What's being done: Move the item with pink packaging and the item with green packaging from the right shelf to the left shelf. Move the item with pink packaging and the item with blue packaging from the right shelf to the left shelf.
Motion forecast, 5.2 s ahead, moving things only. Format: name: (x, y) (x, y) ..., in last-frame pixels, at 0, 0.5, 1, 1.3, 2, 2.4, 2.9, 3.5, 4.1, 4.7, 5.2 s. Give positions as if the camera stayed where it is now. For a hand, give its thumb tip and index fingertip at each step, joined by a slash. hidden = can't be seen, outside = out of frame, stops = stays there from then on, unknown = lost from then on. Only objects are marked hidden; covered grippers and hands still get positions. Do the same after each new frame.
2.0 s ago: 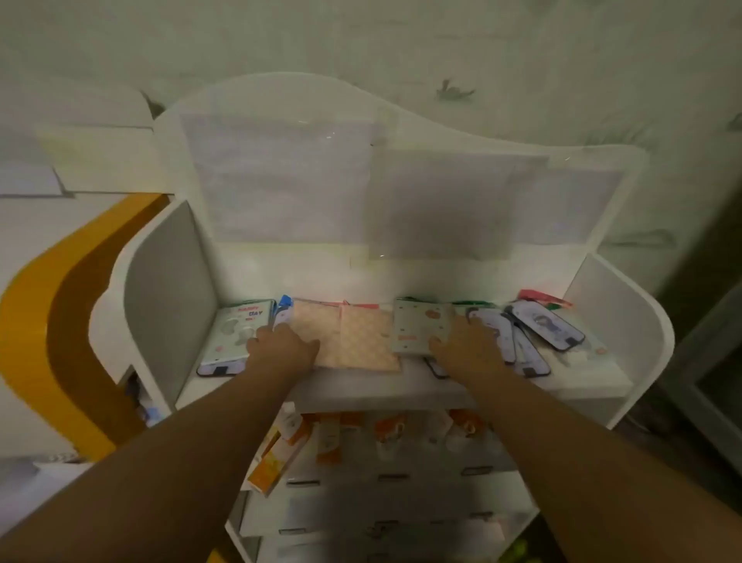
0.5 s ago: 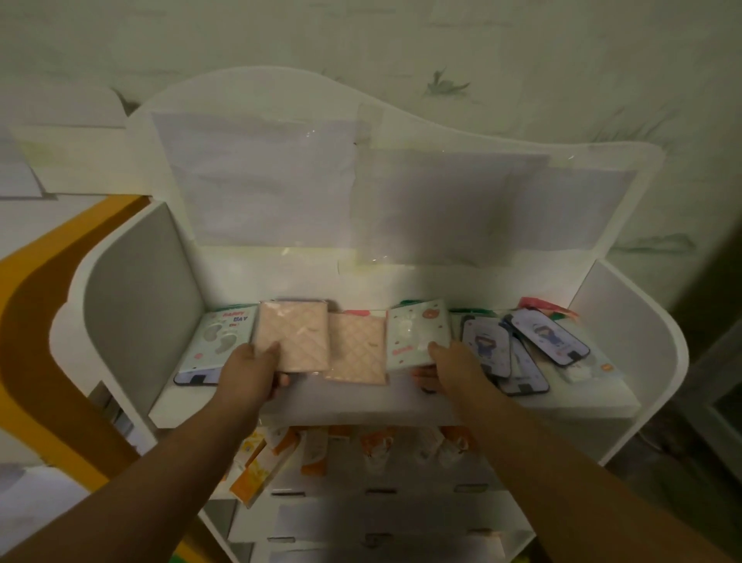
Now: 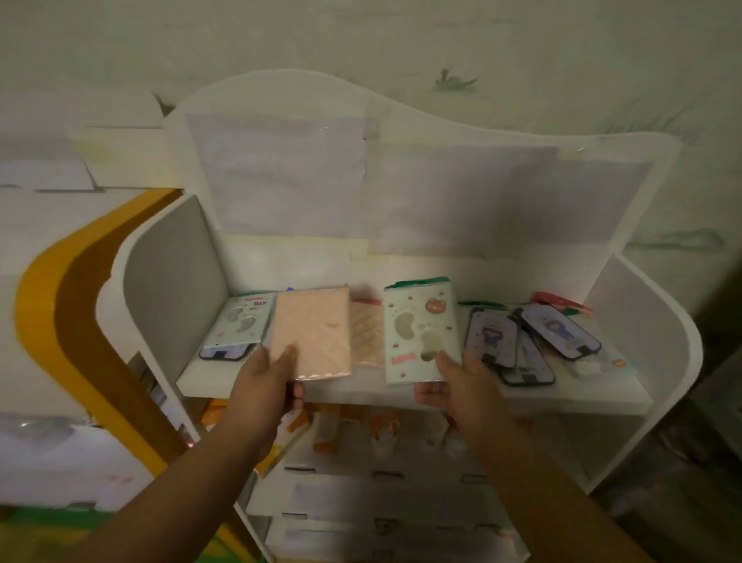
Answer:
pink quilted packet: (312, 333) (186, 395) outside outside outside outside outside outside outside outside hidden
green footprint packet: (421, 331) (302, 381) outside outside outside outside outside outside outside (3, 301) (3, 301)
left hand: (292, 345)/(300, 351) (160, 420)/(178, 427) outside outside outside outside outside outside outside outside outside
right hand: (437, 353)/(434, 349) (322, 419)/(320, 392) outside outside outside outside outside outside outside outside outside

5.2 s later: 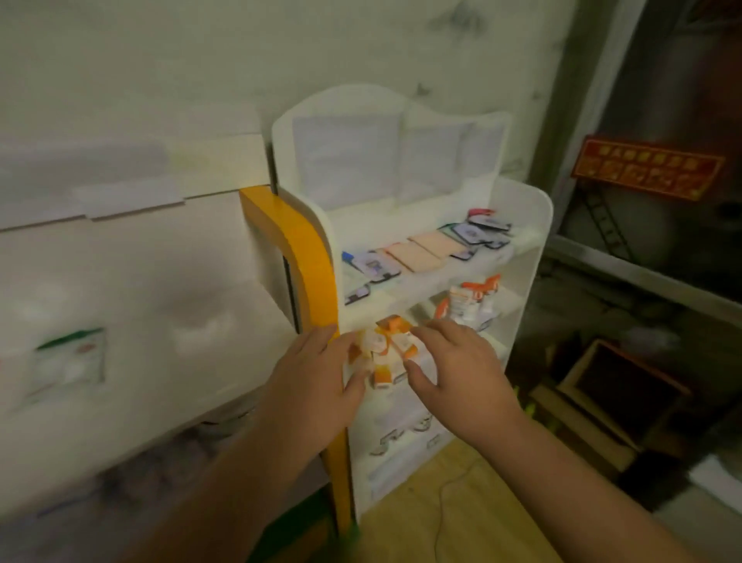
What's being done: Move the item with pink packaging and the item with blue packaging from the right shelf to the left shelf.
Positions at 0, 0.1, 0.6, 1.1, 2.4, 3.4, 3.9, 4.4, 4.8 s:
pink quilted packet: (413, 257) (413, 257) (413, 257) (413, 257) (417, 247) (447, 229) (450, 225) (425, 235) (350, 360)
blue cartoon girl packet: (468, 233) (468, 233) (468, 233) (468, 233) (468, 233) (472, 228) (476, 226) (459, 232) (408, 303)
left hand: (366, 367)/(355, 332) (403, 361)/(394, 327) (484, 305)/(470, 278) (464, 262)/(446, 249) (420, 247)/(407, 248) (445, 232)/(434, 226) (452, 231)/(443, 232) (430, 248)/(419, 247) (359, 391)/(345, 390)
right hand: (407, 362)/(411, 329) (449, 355)/(455, 319) (522, 318)/(523, 287) (503, 266)/(501, 248) (477, 230)/(482, 219) (469, 238)/(481, 212) (488, 218)/(484, 220) (476, 229)/(470, 229) (432, 300)/(422, 300)

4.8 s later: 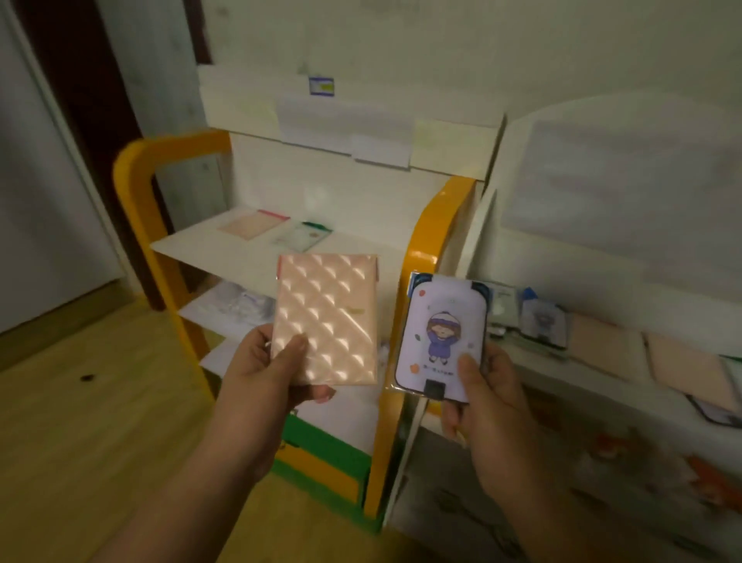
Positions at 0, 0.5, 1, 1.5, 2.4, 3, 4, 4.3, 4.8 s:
pink quilted packet: (327, 319) (198, 299) (209, 232) (237, 214) (255, 220) stops
blue cartoon girl packet: (442, 338) (327, 308) (291, 243) (300, 227) (315, 226) (315, 232) (368, 267) stops
left hand: (300, 338)/(303, 332) (165, 315)/(175, 306) (185, 236)/(190, 234) (218, 208)/(223, 212) (245, 214)/(241, 209) (251, 229)/(241, 217) (302, 243)/(305, 218) (310, 249)/(314, 226) (311, 250)/(316, 225)
right hand: (460, 353)/(450, 343) (331, 321)/(325, 314) (292, 245)/(288, 240) (297, 222)/(295, 220) (306, 219)/(306, 220) (308, 225)/(307, 225) (369, 255)/(366, 261) (371, 253)/(375, 264) (357, 257)/(377, 262)

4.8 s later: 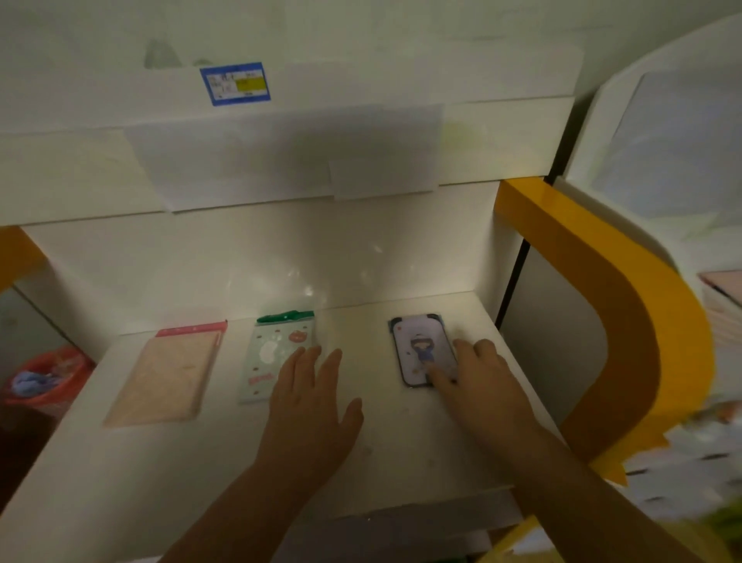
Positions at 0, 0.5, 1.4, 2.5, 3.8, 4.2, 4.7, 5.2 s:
blue cartoon girl packet: hidden hidden (648, 314) (648, 314) (685, 313) (720, 310) (733, 316) (733, 307)
left hand: (360, 394)/(333, 342) (416, 453)/(406, 381) outside outside/(690, 306) outside/(692, 292) outside/(729, 285) outside/(732, 278) outside
right hand: (432, 361)/(451, 348) (468, 453)/(484, 408) outside outside outside outside outside outside

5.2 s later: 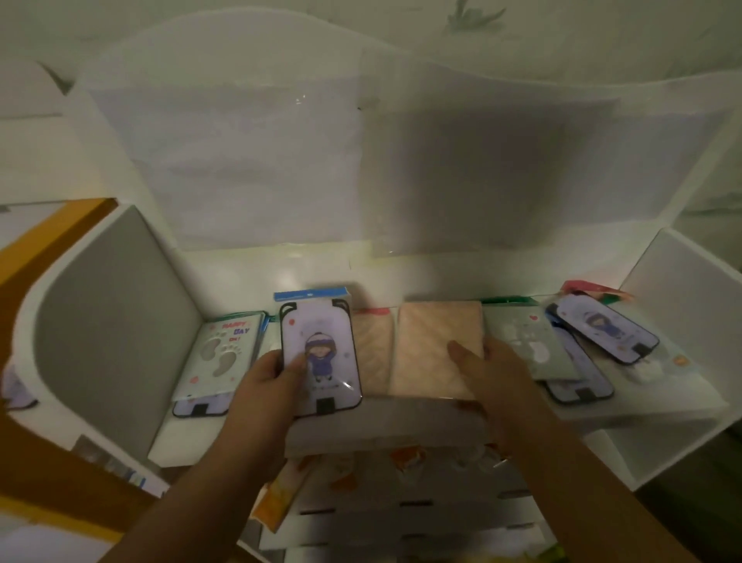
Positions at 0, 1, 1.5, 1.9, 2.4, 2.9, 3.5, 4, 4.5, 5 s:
blue cartoon girl packet: (319, 353) outside outside outside outside outside outside outside outside (16, 369)
pink quilted packet: (437, 349) outside outside outside outside outside outside outside stops
left hand: (303, 353)/(313, 355) outside outside outside outside outside outside outside outside outside/(11, 365)
right hand: (450, 340)/(452, 335) (20, 527)/outside outside/(17, 562) outside outside outside outside outside outside outside

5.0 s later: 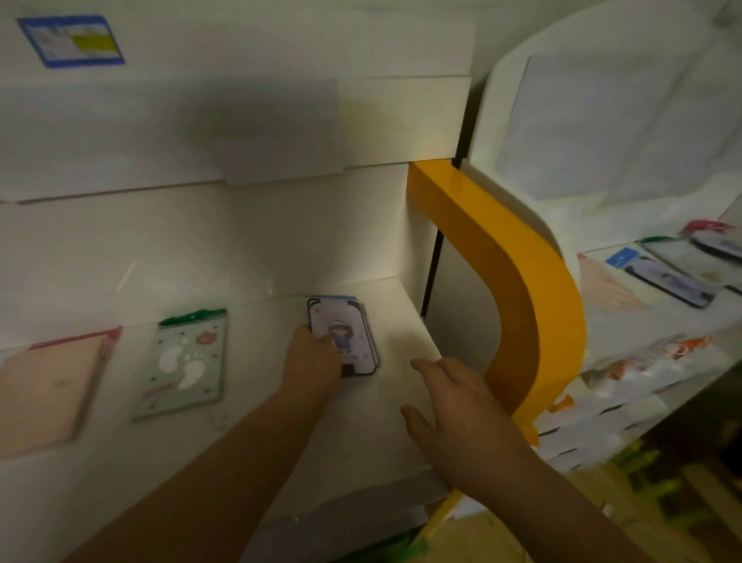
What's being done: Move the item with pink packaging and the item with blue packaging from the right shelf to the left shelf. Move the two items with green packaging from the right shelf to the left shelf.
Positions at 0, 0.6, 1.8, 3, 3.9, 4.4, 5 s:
blue cartoon girl packet: (342, 337) (347, 329) (314, 361) hidden hidden hidden hidden
left hand: (323, 337)/(324, 336) (384, 344)/(339, 322) (426, 402)/(426, 346) outside (655, 304)/(591, 277) (662, 295)/(605, 286) (672, 307)/(607, 272)
right hand: (399, 396)/(407, 344) (403, 408)/(404, 353) (496, 439)/(497, 402) outside outside (712, 301)/(722, 280) (692, 298)/(717, 266)

